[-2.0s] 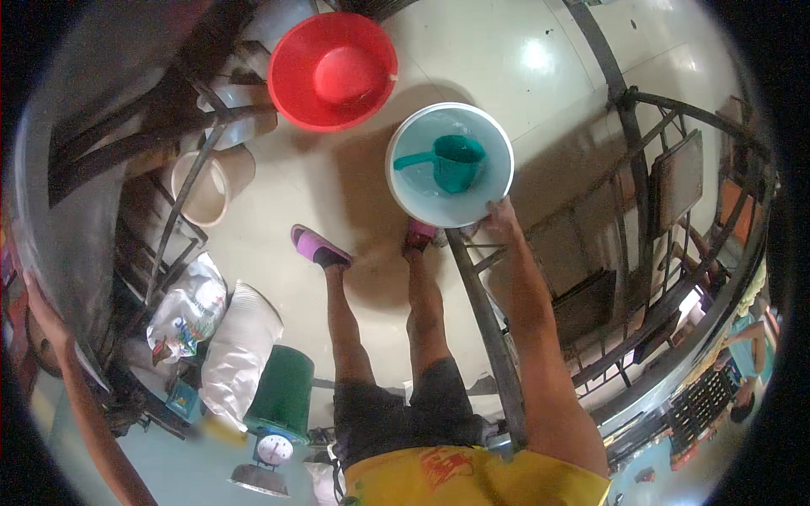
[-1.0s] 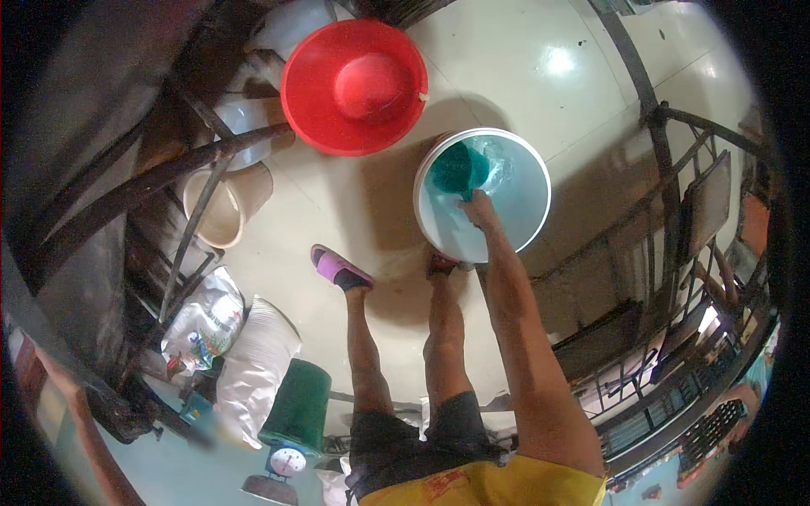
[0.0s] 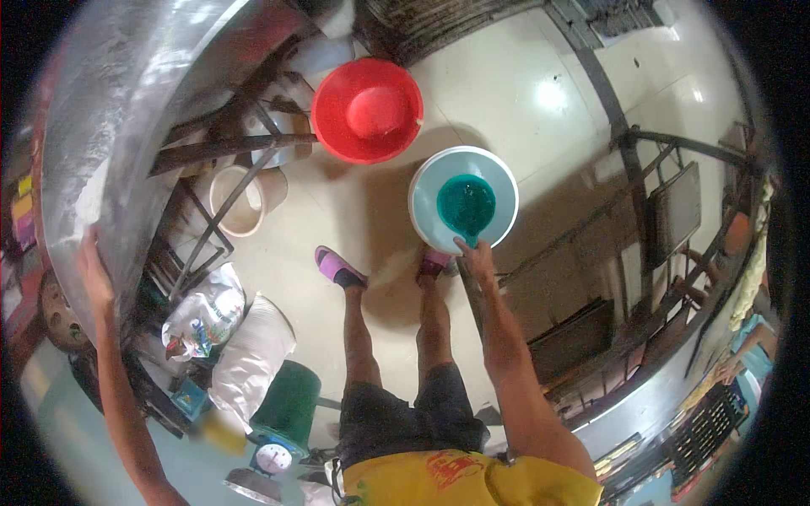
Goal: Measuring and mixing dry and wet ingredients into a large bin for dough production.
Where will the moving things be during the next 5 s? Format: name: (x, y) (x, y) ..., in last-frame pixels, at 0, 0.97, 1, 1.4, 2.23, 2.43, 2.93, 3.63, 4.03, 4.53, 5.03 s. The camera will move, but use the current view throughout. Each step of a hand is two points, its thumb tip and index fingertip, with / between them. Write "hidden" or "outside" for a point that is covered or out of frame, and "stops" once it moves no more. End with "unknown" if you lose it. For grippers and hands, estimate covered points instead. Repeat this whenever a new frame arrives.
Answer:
teal plastic dipper: (466, 206) hidden hidden (33, 305) hidden hidden (426, 225) (421, 186) (430, 192) (425, 247) (137, 449)
left hand: (85, 236)/(89, 227) (84, 265)/(86, 245) (85, 270)/(87, 251) (88, 278)/(80, 260) (101, 270)/(107, 255) (92, 275)/(102, 268) (92, 271)/(100, 262) (69, 297)/(67, 283) (82, 284)/(78, 271) (96, 271)/(105, 269) (96, 282)/(104, 274)
right hand: (455, 240)/(459, 244) (71, 399)/(72, 393) (60, 390)/(61, 379) (53, 296)/(54, 288) (49, 316)/(51, 296) (232, 343)/(248, 330) (454, 241)/(460, 242) (423, 210)/(431, 217) (446, 222)/(453, 231) (453, 261)/(456, 273) (377, 399)/(405, 408)

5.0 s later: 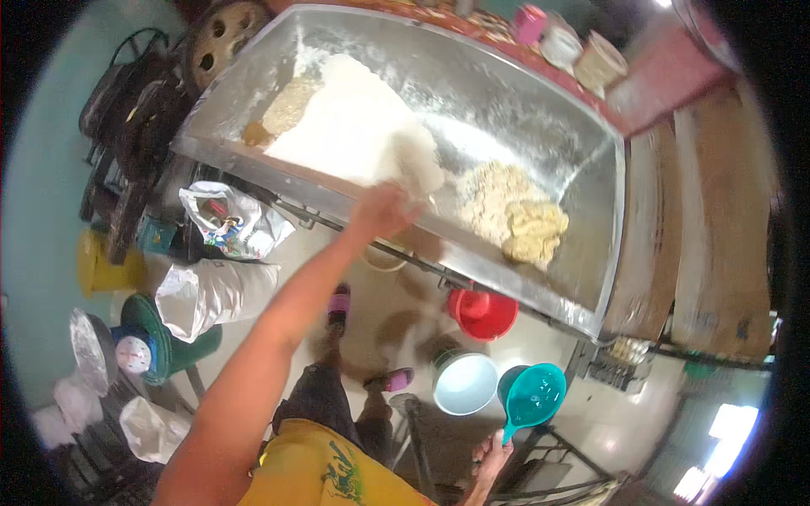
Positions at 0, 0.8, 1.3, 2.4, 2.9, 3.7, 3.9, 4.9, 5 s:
teal plastic dipper: (532, 396) (324, 66) (314, 10) (488, 416) (458, 434) (444, 424) (417, 412) (241, 322) (236, 316)
white plastic bucket: (464, 382) (464, 382) (464, 382) (464, 382) (469, 387) (404, 387) (373, 395) (122, 372) (109, 345)
left hand: (419, 215)/(402, 202) (461, 234)/(455, 219) (440, 231)/(430, 218) (443, 310)/(456, 292) (444, 373)/(434, 358) (381, 385)/(377, 378) (347, 386)/(341, 381) (123, 314)/(143, 310) (116, 296)/(136, 294)
right hand: (499, 430)/(494, 440) (331, 108)/(339, 114) (321, 61)/(331, 58) (465, 436)/(456, 435) (436, 449)/(428, 447) (426, 454)/(418, 449) (414, 447)/(404, 447) (269, 332)/(275, 329) (271, 338)/(280, 339)

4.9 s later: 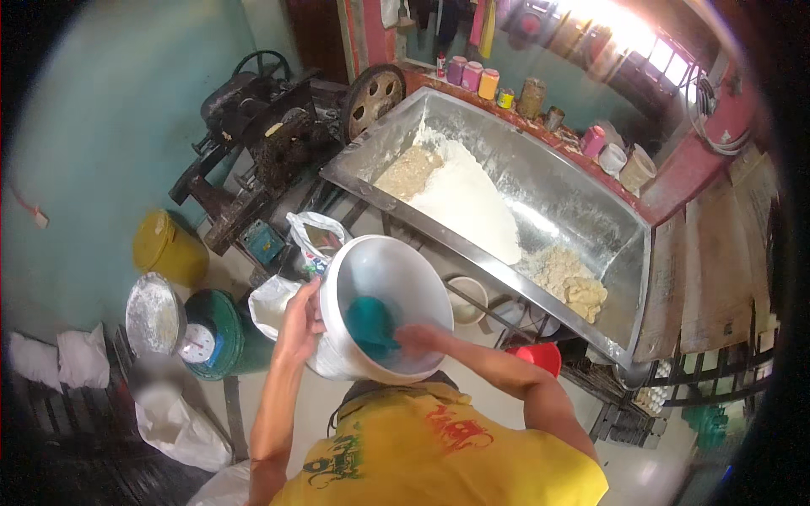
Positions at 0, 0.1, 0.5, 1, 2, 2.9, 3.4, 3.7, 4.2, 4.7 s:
teal plastic dipper: (371, 326) (363, 320) (316, 230) (392, 114) (359, 138) (346, 161) (379, 106) (410, 124) (411, 113) (344, 260)
white plastic bucket: (383, 310) (363, 289) (311, 204) (339, 159) (351, 130) (343, 122) (353, 127) (356, 126) (349, 138) (338, 229)
left hand: (315, 282)/(332, 285) (302, 265)/(322, 271) (273, 209)/(299, 215) (282, 190)/(296, 195) (291, 159)/(307, 167) (292, 150)/(307, 158) (288, 150)/(300, 159) (293, 151)/(303, 158) (286, 167)/(298, 171) (300, 236)/(317, 243)
right hand: (398, 337)/(402, 336) (397, 343)/(405, 345) (366, 279)/(363, 288) (424, 160)/(425, 166) (406, 178)/(405, 181) (389, 206)/(390, 202) (413, 152)/(412, 160) (428, 160)/(430, 161) (424, 152)/(422, 157) (365, 305)/(378, 304)

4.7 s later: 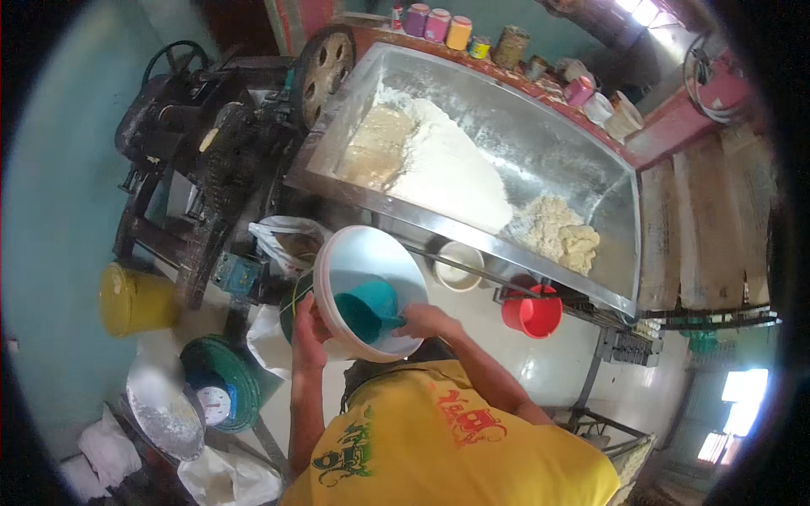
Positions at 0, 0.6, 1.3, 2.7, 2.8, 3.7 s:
teal plastic dipper: (367, 309) (461, 350) (461, 350) hidden hidden hidden
white plastic bucket: (364, 295) (461, 351) (527, 368) hidden hidden hidden
left hand: (304, 297)/(325, 295) (444, 342)/(447, 346) (515, 353)/(507, 355) (354, 393)/(354, 390) (318, 414)/(312, 410) outside/(261, 497)
right hand: (395, 337)/(404, 326) (488, 357)/(496, 347) (514, 399)/(513, 399) (445, 357)/(445, 354) (440, 352)/(439, 349) (223, 409)/(225, 414)

